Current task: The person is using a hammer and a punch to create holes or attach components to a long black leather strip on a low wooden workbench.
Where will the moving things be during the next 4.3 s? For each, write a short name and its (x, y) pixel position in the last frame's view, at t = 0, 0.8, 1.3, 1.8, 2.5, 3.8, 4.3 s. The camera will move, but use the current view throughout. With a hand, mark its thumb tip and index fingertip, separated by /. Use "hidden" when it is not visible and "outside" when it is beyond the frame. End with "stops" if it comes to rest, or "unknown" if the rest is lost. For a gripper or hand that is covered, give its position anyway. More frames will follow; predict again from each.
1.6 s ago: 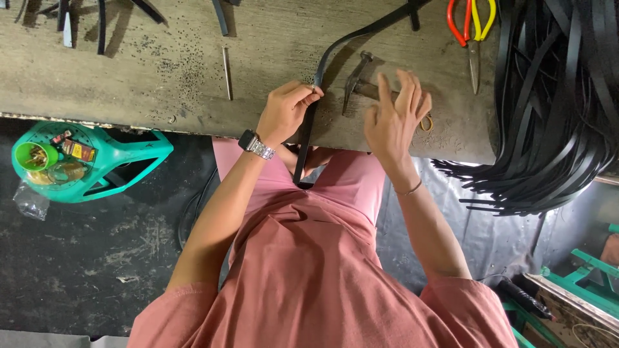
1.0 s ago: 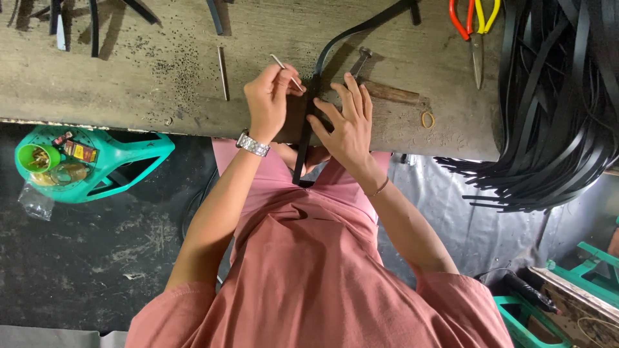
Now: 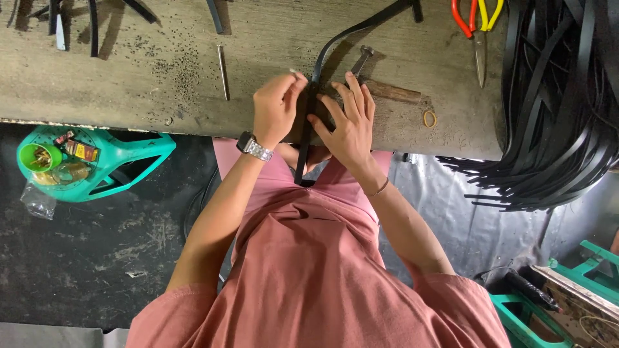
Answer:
claw hammer with wooden handle: (380, 89) (380, 89) (380, 89) (380, 89) (347, 111) (429, 78) (429, 78)
thin metal hole punch: (299, 76) (306, 83) (309, 85) (314, 88) (318, 91) (318, 91) (285, 67)
left hand: (301, 80)/(302, 88) (311, 86)/(309, 93) (313, 88)/(312, 93) (311, 90)/(318, 94) (316, 94)/(320, 96) (320, 98)/(320, 91) (286, 63)/(291, 68)
right hand: (309, 113)/(320, 98) (310, 114)/(321, 100) (310, 115)/(323, 103) (377, 101)/(378, 75) (339, 134)/(357, 132) (313, 109)/(326, 98) (307, 112)/(324, 79)

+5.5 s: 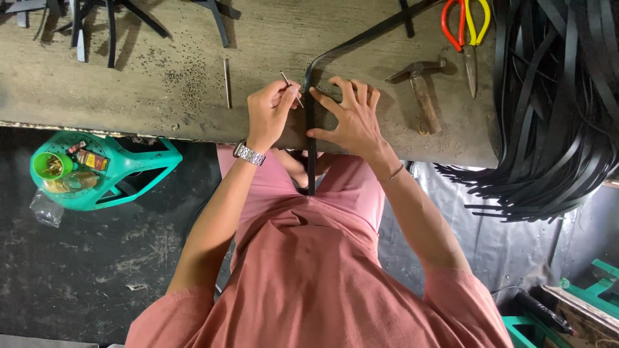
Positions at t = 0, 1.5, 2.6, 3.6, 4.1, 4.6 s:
claw hammer with wooden handle: (422, 88) (422, 88) (339, 106) (413, 85) (417, 89) (417, 89)
thin metal hole punch: (292, 89) (307, 88) (315, 98) (314, 95) (313, 96) (261, 58)
left hand: (292, 87)/(296, 86) (313, 91)/(311, 95) (315, 99)/(306, 107) (312, 101)/(316, 101) (315, 100)/(314, 94) (257, 51)/(263, 53)
right hand: (305, 134)/(312, 91) (319, 117)/(326, 89) (335, 124)/(352, 122) (402, 103)/(420, 103) (318, 113)/(321, 106) (306, 113)/(310, 97)

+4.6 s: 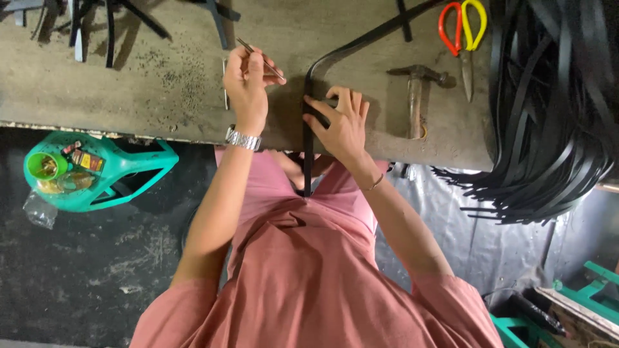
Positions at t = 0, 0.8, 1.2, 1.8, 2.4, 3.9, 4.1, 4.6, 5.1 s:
claw hammer with wooden handle: (415, 93) (415, 93) (415, 93) (415, 93) (415, 93) (339, 95) (340, 97) (349, 98) (359, 98)
thin metal hole punch: (261, 60) (295, 79) (296, 79) (298, 79) (306, 81) (308, 89) (310, 89) stops
left hand: (257, 53)/(263, 55) (297, 76)/(296, 79) (295, 77)/(297, 80) (297, 78)/(300, 78) (306, 85)/(307, 88) (305, 88)/(308, 97) (310, 91)/(308, 97) (317, 91)/(314, 96) (317, 92)/(316, 94)
right hand: (305, 115)/(309, 100) (305, 115)/(317, 99) (305, 116)/(322, 100) (305, 113)/(322, 100) (306, 115)/(316, 89) (337, 124)/(355, 130) (337, 124)/(356, 129) (337, 124)/(353, 130) (339, 122)/(347, 118)

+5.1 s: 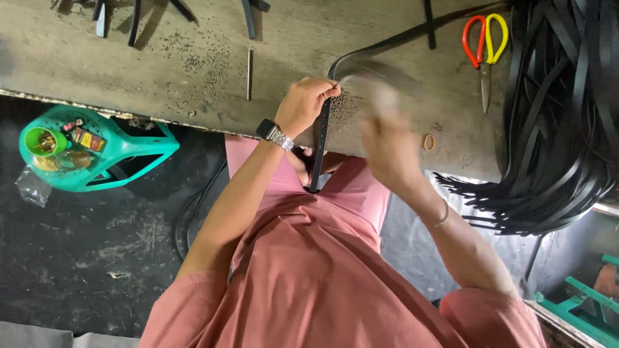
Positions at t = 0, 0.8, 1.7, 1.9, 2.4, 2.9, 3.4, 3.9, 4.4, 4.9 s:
claw hammer with wooden handle: (384, 100) (406, 98) (429, 96) stops
thin metal hole punch: (337, 85) (336, 87) (318, 77) (311, 61) (327, 100) (312, 90) (321, 123) (321, 127) (314, 120) (314, 86)
long black leather strip: (333, 72) (332, 71) (326, 70) (329, 66) (347, 84) (351, 80) (362, 77) (328, 70) (329, 68) (333, 67)
left hand: (339, 90)/(337, 93) (336, 94)/(333, 95) (308, 51)/(315, 61) (314, 55)/(314, 56) (332, 93)/(335, 100) (309, 90)/(314, 102) (333, 124)/(324, 127) (322, 125)/(312, 132) (325, 128)/(309, 135) (318, 85)/(322, 89)
right hand: (363, 122)/(369, 119) (394, 122)/(411, 128) (329, 106)/(337, 98) (328, 103)/(338, 101) (336, 105)/(342, 111) (336, 105)/(343, 113) (389, 34)/(376, 34) (335, 50)/(349, 27) (322, 119)/(325, 94) (310, 129)/(327, 88)

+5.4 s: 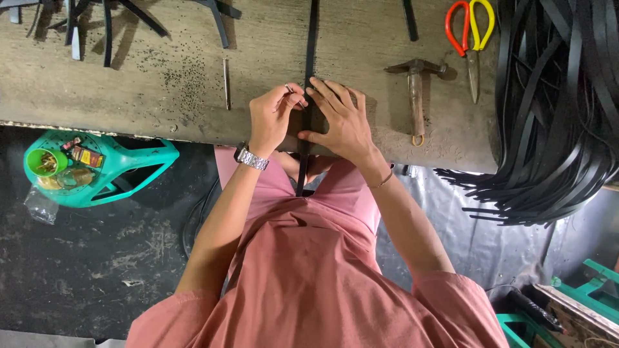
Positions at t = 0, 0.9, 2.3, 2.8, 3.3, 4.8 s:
claw hammer with wooden handle: (416, 92) (416, 92) (364, 114) (337, 119) (339, 118) (426, 86)
thin metal hole punch: (294, 94) (300, 93) (312, 105) (310, 109) (309, 111) (314, 108)
long black leather strip: (309, 75) (309, 75) (306, 87) stops
left hand: (298, 91)/(302, 91) (303, 91)/(308, 97) (311, 107)/(312, 114) (317, 111)/(316, 117) (312, 113)/(310, 122) (313, 107)/(317, 112)
right hand: (295, 136)/(309, 90) (295, 134)/(309, 88) (344, 132)/(362, 127) (333, 137)/(349, 131) (336, 140)/(350, 134) (422, 96)/(435, 98)

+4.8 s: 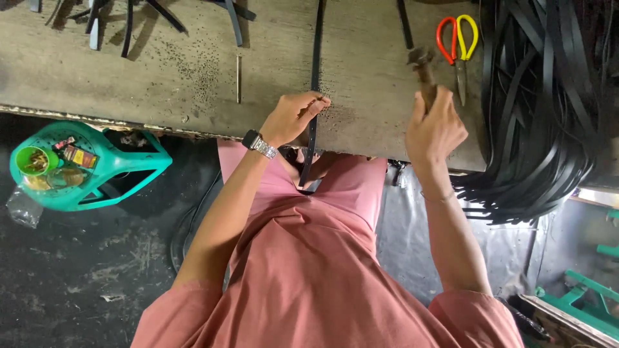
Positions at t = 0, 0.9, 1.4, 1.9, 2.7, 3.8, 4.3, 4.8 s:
claw hammer with wooden handle: (427, 81) (408, 95) (408, 95) (408, 95) (382, 94) (375, 87) stops
thin metal hole punch: (324, 101) (300, 56) (307, 75) (312, 79) (321, 87) (316, 81) (311, 77) (309, 78)
long black leather strip: (315, 82) (317, 73) stops
left hand: (323, 98)/(325, 105) (304, 51)/(309, 58) (313, 72)/(315, 75) (316, 80)/(318, 87) (316, 89)/(321, 93) (319, 85)/(319, 92) (313, 79)/(316, 89) (311, 74)/(315, 80)
right hand: (422, 92)/(433, 94) (312, 109)/(320, 86) (313, 108)/(323, 93) (313, 110)/(324, 95) (369, 112)/(384, 109) (374, 101)/(382, 86) (318, 118)/(319, 118) (316, 111)/(318, 116)

